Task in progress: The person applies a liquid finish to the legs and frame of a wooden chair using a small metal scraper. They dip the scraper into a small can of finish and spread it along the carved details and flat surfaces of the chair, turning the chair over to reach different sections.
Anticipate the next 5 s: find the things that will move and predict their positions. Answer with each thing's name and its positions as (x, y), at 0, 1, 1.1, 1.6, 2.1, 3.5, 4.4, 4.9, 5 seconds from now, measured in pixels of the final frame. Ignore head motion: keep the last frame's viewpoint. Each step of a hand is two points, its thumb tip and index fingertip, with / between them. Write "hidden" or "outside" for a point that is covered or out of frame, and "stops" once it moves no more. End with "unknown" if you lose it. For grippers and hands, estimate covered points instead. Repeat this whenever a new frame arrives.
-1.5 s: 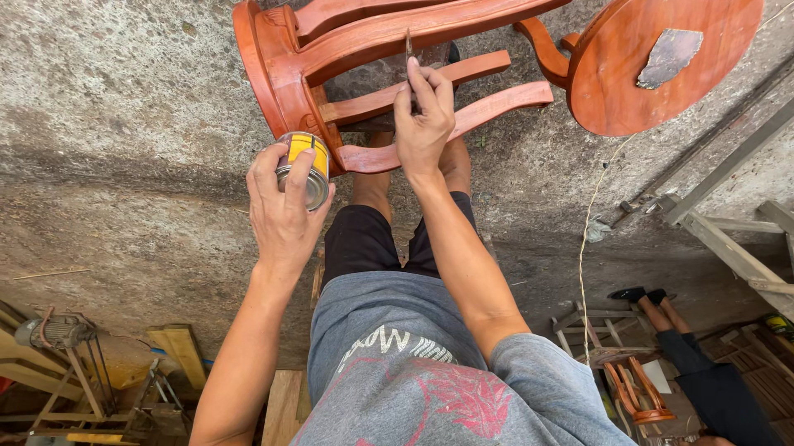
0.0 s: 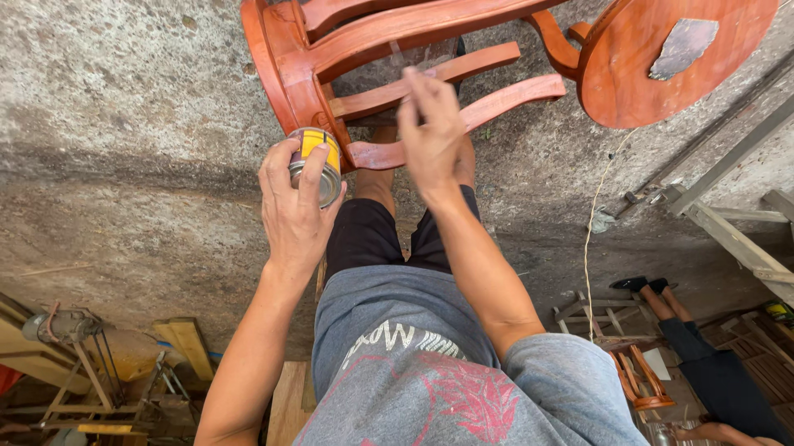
round red-brown wooden stool with carved apron: (382, 64) (382, 64) (382, 64) (382, 64) (399, 68) (373, 64) (403, 60) (325, 64) (325, 64)
small tin can with yellow label: (315, 166) (347, 168) (357, 169) (437, 167) (521, 192) (478, 223) (453, 212) (445, 200) (447, 200)
small metal scraper with dark handle: (401, 64) (413, 84) (457, 55) (474, 183) (555, 196) (507, 225) (483, 218) (477, 206) (479, 207)
left hand: (340, 186)/(322, 144) (369, 193)/(352, 148) (375, 196)/(358, 149) (443, 193)/(434, 134) outside (420, 134)/(389, 109) (428, 151)/(408, 129) (419, 183)/(403, 146) (432, 229)/(412, 173)
right hand: (407, 94)/(409, 62) (424, 91)/(426, 68) (452, 84)/(455, 63) (462, 190)/(455, 152) (541, 211)/(522, 189) (490, 236)/(488, 207) (464, 224)/(465, 211) (456, 216)/(460, 195) (457, 213)/(461, 191)

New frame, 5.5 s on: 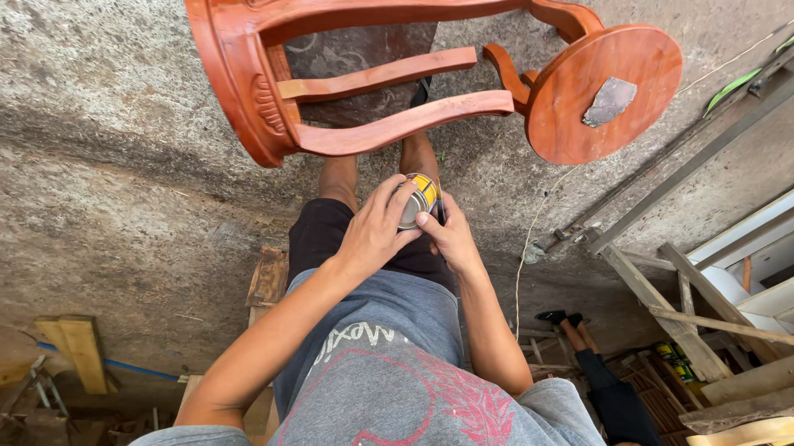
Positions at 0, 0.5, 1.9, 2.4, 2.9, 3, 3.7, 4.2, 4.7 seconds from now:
small tin can with yellow label: (414, 201) (421, 197) (209, 166) (217, 165) (218, 166) (218, 168) (219, 169) (285, 172) (407, 178)
small metal scraper with dark handle: (440, 209) (447, 203) (226, 65) (239, 70) (242, 69) (241, 73) (235, 79) (331, 166) (435, 191)
left hand: (418, 235)/(411, 183) (420, 234)/(414, 180) (241, 196)/(183, 146) (246, 199)/(196, 147) (247, 202)/(197, 150) (247, 201)/(197, 149) (247, 202)/(199, 150) (294, 205)/(253, 150) (382, 28)/outside
right hand: (419, 212)/(423, 193) (425, 206)/(429, 201) (253, 85)/(230, 61) (262, 101)/(236, 70) (269, 99)/(241, 71) (266, 98)/(238, 72) (263, 90)/(238, 70) (315, 181)/(322, 159) (409, 197)/(420, 180)

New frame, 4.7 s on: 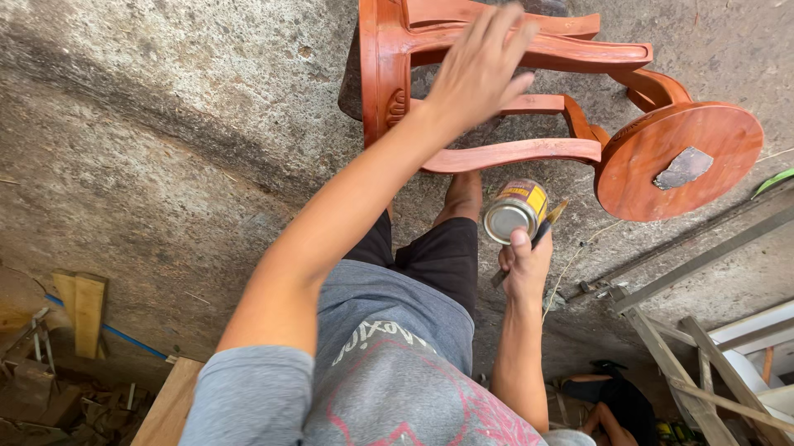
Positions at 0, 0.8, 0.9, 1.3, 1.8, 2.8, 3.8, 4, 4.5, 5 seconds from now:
round red-brown wooden stool with carved apron: (478, 81) (425, 83) (422, 81) (426, 51) (450, 64) (420, 2) outside (591, 29) (622, 34) outside
small tin can with yellow label: (516, 212) (510, 236) (512, 234) (507, 234) (498, 233) (502, 273) (434, 413) (443, 399) (475, 361) (543, 318)
small metal scraper with dark handle: (542, 230) (547, 249) (550, 246) (542, 248) (529, 248) hidden hidden hidden (460, 352) hidden
left hand: (534, 74)/(531, 17) (483, 83)/(440, 70) (478, 92)/(435, 77) (477, 115)/(440, 81) (476, 147)/(458, 115) (349, 81)/(377, 64) (518, 71)/(550, 45) (542, 100)/(573, 78) (561, 86)/(589, 89) outside
right hand: (521, 232)/(522, 215) (506, 256)/(513, 227) (506, 256)/(513, 227) (500, 254)/(509, 225) (496, 253)/(506, 225) (469, 255)/(480, 249) (413, 351)/(391, 349) (422, 341)/(403, 342) (445, 313)/(434, 312) (513, 261)/(478, 276)

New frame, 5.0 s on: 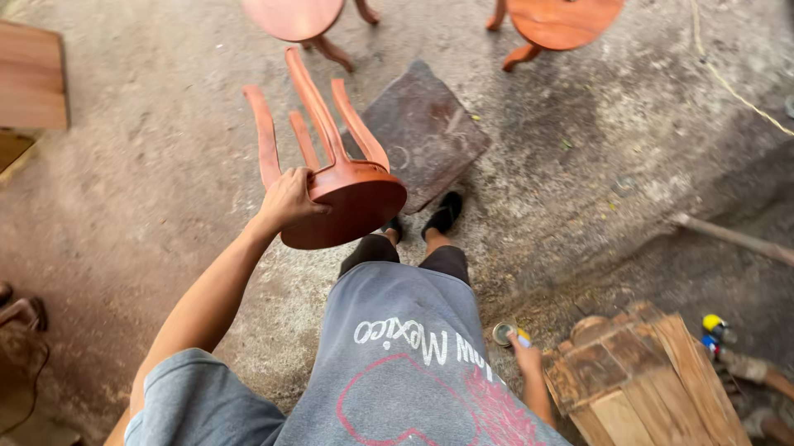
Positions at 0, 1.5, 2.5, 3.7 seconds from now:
round red-brown wooden stool with carved apron: (325, 167) (291, 97) (293, 87) (293, 87)
small tin can with yellow label: (511, 336) (411, 214) (286, 61) (299, 100)
small metal scraper with dark handle: hidden (443, 222) (316, 66) (308, 107)
left hand: (328, 212)/(309, 177) (246, 89)/(255, 92) (320, 104)/(299, 76) (365, 201)/(352, 187)
right hand: (498, 312)/(512, 343) (428, 233)/(444, 242) (318, 103)/(336, 89) (546, 266)/(549, 271)

